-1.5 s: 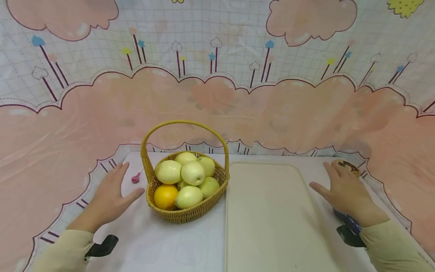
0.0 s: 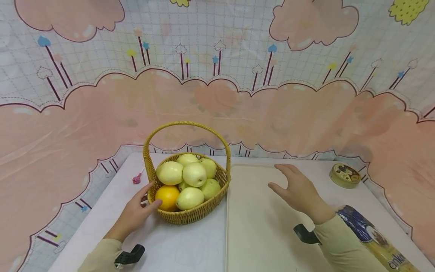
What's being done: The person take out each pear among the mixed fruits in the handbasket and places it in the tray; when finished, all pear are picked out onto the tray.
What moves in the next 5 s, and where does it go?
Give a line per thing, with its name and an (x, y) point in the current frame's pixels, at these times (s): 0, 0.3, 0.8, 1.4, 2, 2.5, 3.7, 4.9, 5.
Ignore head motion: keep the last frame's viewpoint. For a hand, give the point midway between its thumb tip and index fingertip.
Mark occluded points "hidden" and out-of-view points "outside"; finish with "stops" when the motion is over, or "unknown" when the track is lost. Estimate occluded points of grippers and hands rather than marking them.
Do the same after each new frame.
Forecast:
pale green pear: (194, 175) (194, 175) (194, 175) (194, 175) (194, 175) (194, 175) (198, 176) (213, 190) (213, 190)
right hand: (268, 175) (260, 172) (243, 172) (218, 176) (193, 172) (187, 173) (191, 175) (206, 189) (206, 188)

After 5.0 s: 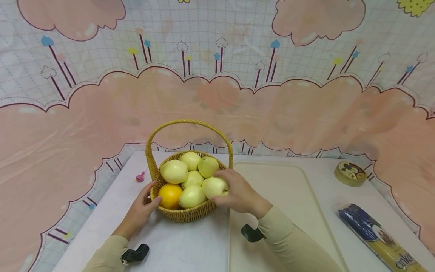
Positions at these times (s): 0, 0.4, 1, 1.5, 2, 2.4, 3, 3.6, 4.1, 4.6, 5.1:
pale green pear: (215, 188) (215, 187) (214, 185) (234, 186) (253, 177) (255, 172) (250, 167) (247, 167) (243, 163) stops
right hand: (208, 187) (208, 184) (209, 184) (228, 187) (247, 177) (249, 172) (244, 164) (242, 164) (240, 160) stops

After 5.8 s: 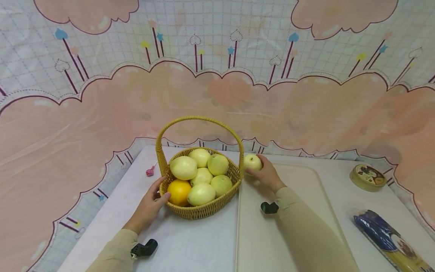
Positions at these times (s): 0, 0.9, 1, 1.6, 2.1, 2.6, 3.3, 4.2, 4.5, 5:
pale green pear: (252, 164) (257, 163) (258, 163) (260, 162) (261, 162) (262, 163) (260, 169) (254, 167) (254, 165) (252, 162)
right hand: (247, 161) (253, 160) (254, 160) (256, 158) (255, 157) (256, 156) (253, 162) stops

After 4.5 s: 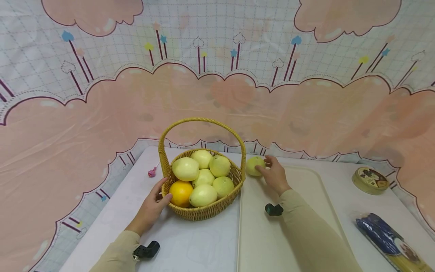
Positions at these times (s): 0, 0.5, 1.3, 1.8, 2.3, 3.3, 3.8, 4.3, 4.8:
right hand: (256, 161) (255, 160) (255, 166) (240, 178) (222, 187) (199, 192) (192, 193) stops

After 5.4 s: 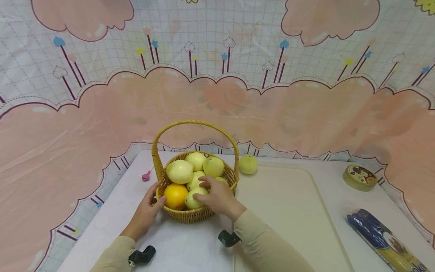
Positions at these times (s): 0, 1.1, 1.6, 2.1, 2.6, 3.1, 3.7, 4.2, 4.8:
pale green pear: (197, 199) (196, 197) (194, 196) (194, 195) (195, 195) (195, 195) (197, 194) (220, 192) (259, 187)
right hand: (190, 189) (188, 190) (188, 188) (189, 189) (189, 190) (188, 190) (190, 192) (214, 191) (252, 185)

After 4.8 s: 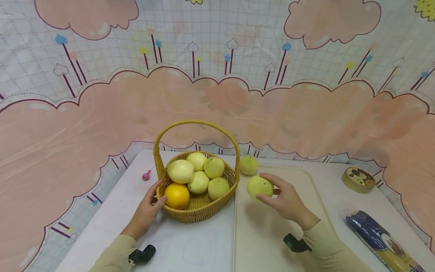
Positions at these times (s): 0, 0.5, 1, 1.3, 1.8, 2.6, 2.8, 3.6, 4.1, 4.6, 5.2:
pale green pear: (260, 188) (268, 186) (274, 185) (276, 183) (279, 179) (278, 174) (278, 173) (278, 170) stops
right hand: (254, 186) (262, 182) (267, 180) (271, 178) (273, 172) (272, 167) (272, 165) (275, 165) (274, 164) (275, 163) (280, 159)

